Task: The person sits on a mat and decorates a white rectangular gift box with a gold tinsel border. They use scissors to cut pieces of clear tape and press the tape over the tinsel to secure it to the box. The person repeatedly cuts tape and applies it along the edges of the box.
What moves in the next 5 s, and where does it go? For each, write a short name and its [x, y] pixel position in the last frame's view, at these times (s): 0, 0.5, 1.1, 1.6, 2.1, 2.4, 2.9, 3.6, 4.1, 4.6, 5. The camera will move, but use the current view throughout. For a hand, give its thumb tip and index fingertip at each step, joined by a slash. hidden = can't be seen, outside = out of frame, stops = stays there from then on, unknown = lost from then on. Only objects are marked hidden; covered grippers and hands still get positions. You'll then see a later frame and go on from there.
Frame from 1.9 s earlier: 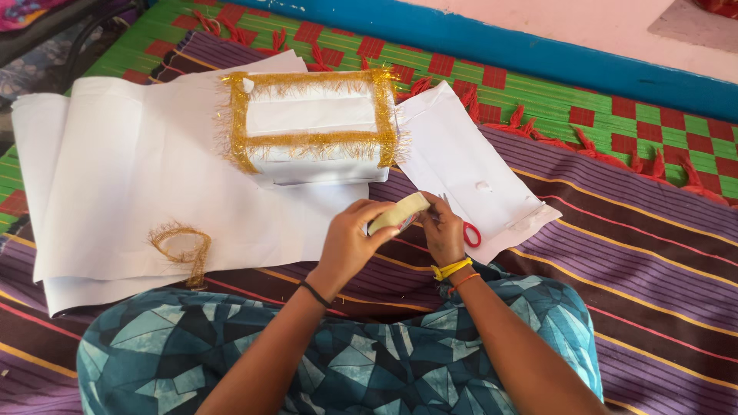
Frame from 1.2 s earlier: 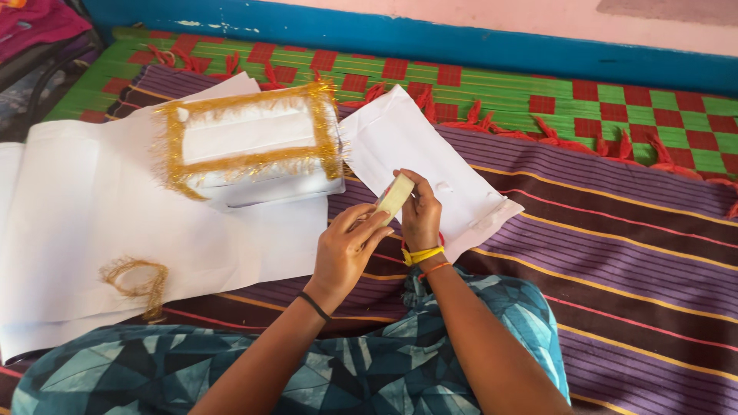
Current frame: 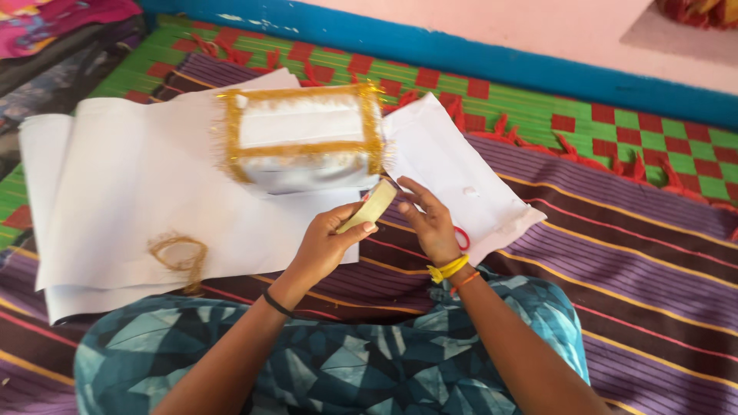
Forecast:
roll of clear tape: [368, 207] [276, 170] [233, 154] [233, 157] [244, 159] [251, 158] [229, 153] [225, 157] [224, 161] [218, 159] [202, 162]
left hand: [370, 225]/[376, 209] [285, 197]/[285, 177] [252, 190]/[250, 175] [246, 181]/[245, 176] [257, 186]/[254, 178] [272, 193]/[254, 166] [269, 178]/[254, 159] [267, 188]/[253, 162] [270, 185]/[252, 161] [263, 182]/[245, 160] [249, 179]/[236, 159]
right hand: [401, 208]/[401, 181] [302, 163]/[297, 126] [256, 144]/[244, 106] [260, 146]/[250, 113] [274, 148]/[266, 117] [280, 141]/[271, 114] [271, 172]/[266, 155] [264, 178]/[260, 171] [264, 178]/[261, 160] [260, 178]/[255, 168] [240, 175]/[228, 159]

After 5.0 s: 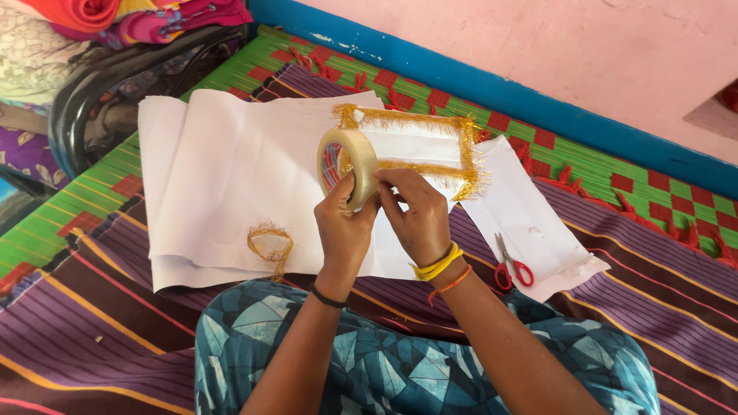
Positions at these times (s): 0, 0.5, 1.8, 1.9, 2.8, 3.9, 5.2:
roll of clear tape: [347, 168] [234, 157] [212, 160] [220, 158] [399, 203] [427, 247] [423, 242]
left hand: [378, 190]/[371, 171] [275, 164]/[261, 145] [249, 166]/[238, 154] [256, 164]/[244, 152] [425, 226]/[419, 204] [440, 264]/[436, 256] [444, 266]/[435, 258]
right hand: [381, 186]/[378, 171] [270, 160]/[264, 149] [243, 162]/[236, 152] [253, 163]/[246, 152] [428, 222]/[430, 208] [445, 262]/[446, 256] [441, 251]/[446, 249]

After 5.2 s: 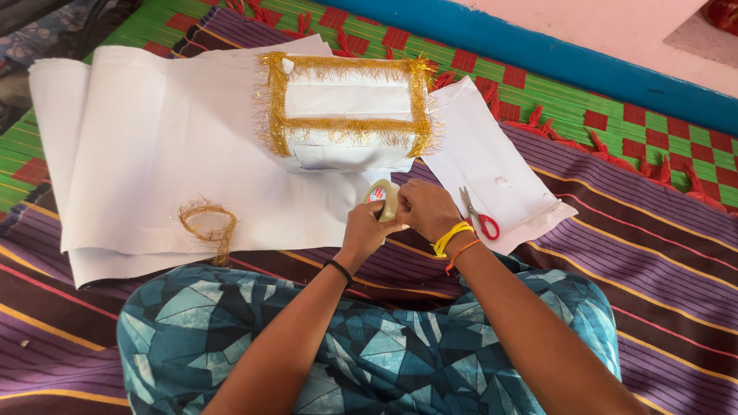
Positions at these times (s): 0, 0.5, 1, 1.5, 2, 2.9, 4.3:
roll of clear tape: [382, 201] [387, 201] [402, 208] [402, 204] [398, 206] [410, 213] [367, 213]
left hand: [406, 225]/[397, 217] [407, 228]/[399, 219] [403, 216]/[393, 190] [393, 203]/[389, 200] [385, 202]/[381, 200] [383, 197]/[379, 199] [352, 180]/[350, 183]
right hand: [402, 209]/[407, 207] [410, 221]/[411, 215] [415, 215]/[417, 196] [401, 213]/[412, 197] [397, 217]/[405, 200] [415, 227]/[425, 211] [466, 238]/[478, 234]

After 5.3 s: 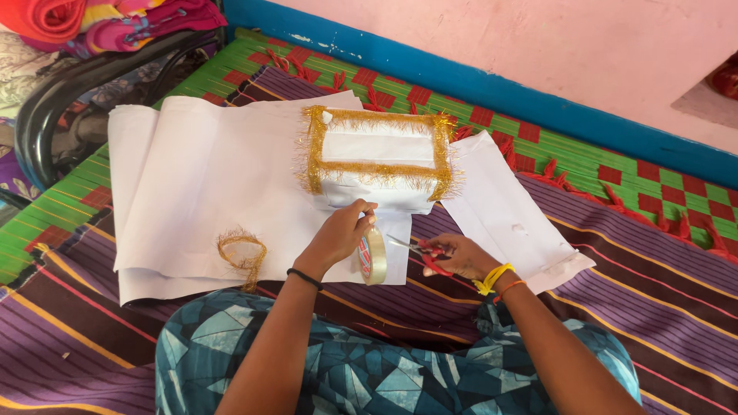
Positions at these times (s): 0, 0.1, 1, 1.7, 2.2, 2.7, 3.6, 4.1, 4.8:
roll of clear tape: [371, 255] [370, 255] [368, 257] [367, 256] [369, 260] [369, 261] [376, 271] [383, 282] [404, 291]
red-handled scissors: [423, 252] [422, 248] [407, 241] [410, 237] [407, 238] [432, 240] [458, 264] stops
small piece of clear tape: hidden hidden hidden hidden hidden hidden [388, 220] [395, 226] [402, 223]
left hand: [372, 218]/[371, 212] [371, 218]/[372, 212] [373, 216]/[370, 218] [370, 216]/[369, 213] [372, 217]/[373, 212] [374, 216]/[369, 214] [386, 222]/[382, 221] [392, 224]/[388, 227] [396, 218]/[398, 222]
right hand: [428, 271]/[421, 248] [427, 270]/[420, 244] [418, 250]/[410, 237] [414, 255]/[415, 241] [409, 258]/[413, 239] [435, 261]/[434, 238] [396, 238]/[396, 232] [402, 233]/[401, 229] [411, 231]/[409, 228]

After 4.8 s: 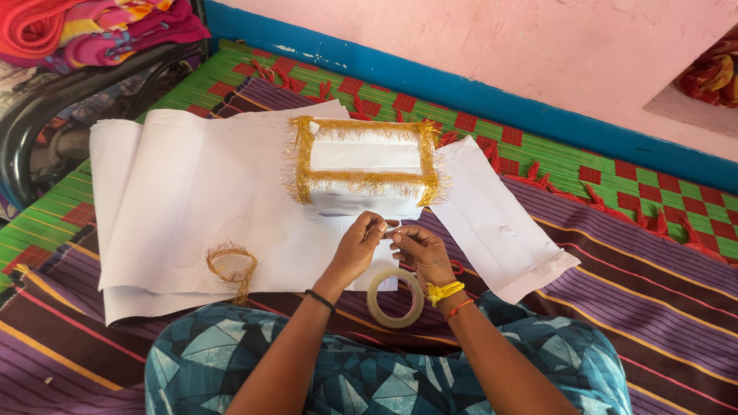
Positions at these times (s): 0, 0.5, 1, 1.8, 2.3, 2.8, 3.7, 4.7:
small piece of clear tape: [390, 229] [391, 232] [392, 231] [434, 200] [440, 189] [439, 186] [430, 187] [424, 188]
left hand: [383, 225]/[385, 229] [385, 226]/[386, 229] [386, 228]/[387, 232] [416, 219]/[402, 181] [432, 219]/[416, 181] [428, 226]/[425, 187] [416, 235]/[424, 190] [414, 233]/[423, 189]
right hand: [398, 237]/[396, 234] [402, 237]/[399, 232] [405, 236]/[403, 230] [441, 203]/[441, 196] [447, 189]/[446, 183] [444, 187]/[445, 182] [434, 190]/[433, 184] [432, 193]/[428, 184]

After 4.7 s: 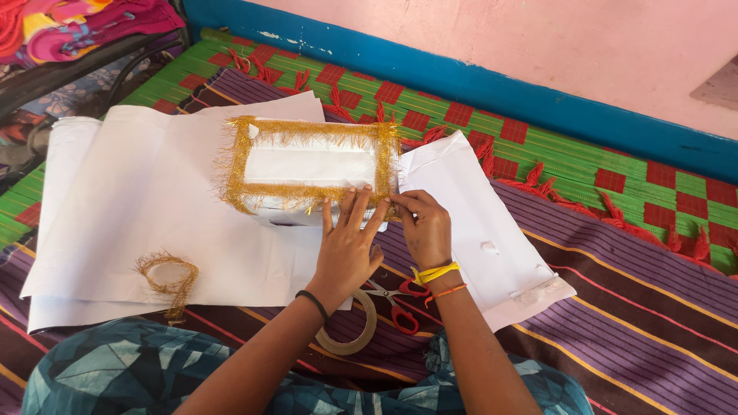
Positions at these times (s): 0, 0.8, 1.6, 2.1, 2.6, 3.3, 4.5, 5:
right hand: [398, 204]/[393, 194] [404, 229]/[390, 200] [409, 222]/[392, 192] [414, 225]/[404, 201] [405, 231]/[398, 205] stops

